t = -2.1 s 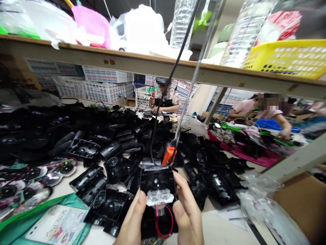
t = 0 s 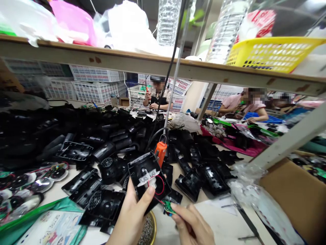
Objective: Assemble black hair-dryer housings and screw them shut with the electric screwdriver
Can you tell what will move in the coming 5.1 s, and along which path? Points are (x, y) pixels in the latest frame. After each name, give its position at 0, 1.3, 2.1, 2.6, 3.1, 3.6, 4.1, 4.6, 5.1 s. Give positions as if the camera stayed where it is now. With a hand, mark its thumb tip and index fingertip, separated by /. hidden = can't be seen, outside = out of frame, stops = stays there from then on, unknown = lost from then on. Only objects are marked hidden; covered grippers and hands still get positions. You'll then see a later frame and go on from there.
black hair-dryer housing half with wiring and cord: (148, 178) (152, 180) (141, 205) (133, 171) (141, 171) (140, 171) (147, 177) (147, 179) (147, 192)
black hair-dryer housing cover half: (173, 197) (173, 197) (173, 197) (173, 197) (173, 197) (170, 194) (202, 225) (198, 215) (188, 211)
left hand: (154, 179)/(143, 164) (158, 190)/(142, 165) (157, 190)/(126, 170) (156, 179)/(107, 158) (149, 179)/(132, 157) (149, 178)/(133, 158) (150, 188)/(136, 162) (141, 181)/(138, 162) (130, 182)/(137, 166)
right hand: (176, 212)/(170, 205) (175, 189)/(166, 186) (165, 182)/(158, 175) (166, 193)/(157, 179) (176, 187)/(170, 189) (176, 210)/(176, 207) (195, 208)/(197, 207) (193, 208)/(205, 206) unknown

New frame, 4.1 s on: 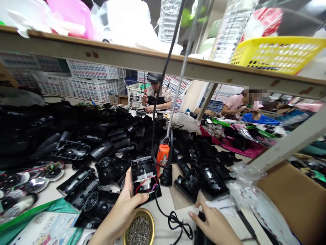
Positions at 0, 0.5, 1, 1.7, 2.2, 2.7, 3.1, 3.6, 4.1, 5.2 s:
black hair-dryer housing half with wiring and cord: (146, 178) (146, 181) (146, 194) (147, 208) (153, 211) (159, 209) (158, 210) (154, 210) (147, 208) (159, 234)
black hair-dryer housing cover half: (202, 230) (198, 219) (190, 217) (152, 210) (154, 215) (165, 218) (164, 220) (158, 223) (151, 213) (173, 243)
left hand: (149, 191)/(135, 163) (140, 183)/(137, 163) (129, 185)/(136, 167) (140, 210)/(138, 180) (149, 199)/(147, 173) (154, 192)/(152, 171) (155, 194)/(152, 170) (151, 197)/(145, 176) (145, 199)/(156, 184) (165, 204)/(163, 181)
right hand: (194, 210)/(196, 208) (192, 210)/(204, 207) unknown

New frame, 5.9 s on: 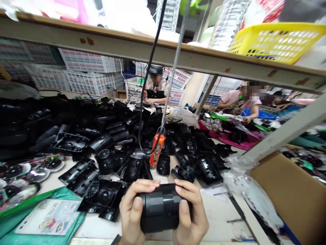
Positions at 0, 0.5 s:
left hand: (137, 192)/(154, 191) (140, 181)/(155, 193)
right hand: (183, 198)/(175, 191) (174, 201)/(170, 190)

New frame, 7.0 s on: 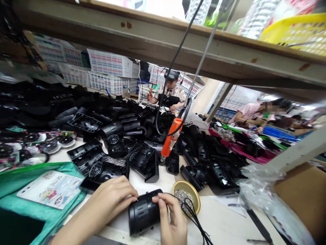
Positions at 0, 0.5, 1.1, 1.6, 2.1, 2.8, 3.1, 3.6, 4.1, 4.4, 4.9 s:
black hair-dryer housing half with wiring and cord: (146, 213) (148, 213) (146, 213) (145, 212) (145, 208) (143, 206) (143, 207) (140, 209) stops
black hair-dryer housing cover half: (146, 209) (147, 208) (145, 209) (145, 208) (145, 203) (143, 202) (143, 202) (140, 204) stops
left hand: (135, 196)/(136, 200) (139, 228)/(141, 204) (132, 227)/(137, 202) (133, 228)/(136, 202) (131, 220)/(133, 195) (132, 216)/(133, 195) (130, 216)/(132, 195) (129, 209)/(133, 193) (129, 204)/(132, 192) stops
right hand: (162, 200)/(157, 197) (164, 194)/(161, 188) (157, 188)/(155, 194) (157, 190)/(153, 195) (186, 182)/(181, 185) (185, 191)/(183, 198) (183, 182)/(179, 187) (159, 199)/(153, 199) (164, 202)/(159, 196) (185, 188)/(184, 192) (185, 193)/(183, 194)

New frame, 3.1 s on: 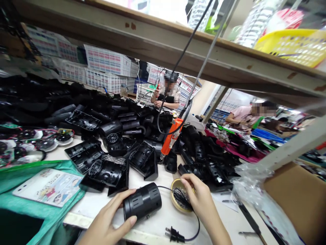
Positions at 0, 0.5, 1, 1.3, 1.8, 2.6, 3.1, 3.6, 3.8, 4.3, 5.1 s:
black hair-dryer housing half with wiring and cord: (143, 203) (140, 205) (139, 205) (140, 205) (140, 204) (141, 204) (136, 206) (136, 205) (136, 205) (141, 207) (142, 207)
black hair-dryer housing cover half: (143, 199) (140, 201) (139, 201) (140, 201) (140, 200) (141, 200) (135, 202) (136, 199) (136, 199) (141, 203) (142, 203)
orange electric screwdriver: (172, 135) (172, 135) (172, 135) (172, 135) (172, 135) (172, 135) (172, 135) (172, 135) (172, 135) (172, 135) (184, 156)
left hand: (130, 213)/(132, 192) (129, 205)/(132, 191) (129, 201)/(131, 190) (129, 201)/(131, 190) (129, 202)/(131, 191) (130, 201)/(131, 190) (130, 201)/(132, 189) (130, 205)/(132, 190) (130, 204)/(132, 190) (133, 219)/(135, 193) (141, 208)/(138, 195)
right hand: (181, 179)/(177, 184) (158, 196)/(153, 196) (163, 198)/(159, 192) (182, 185)/(181, 189) (182, 190)/(180, 191) (175, 180)/(177, 186) (146, 187)/(145, 187) (137, 203)/(134, 203) (139, 210)/(133, 204) (163, 190)/(160, 179) (166, 152)/(164, 154)

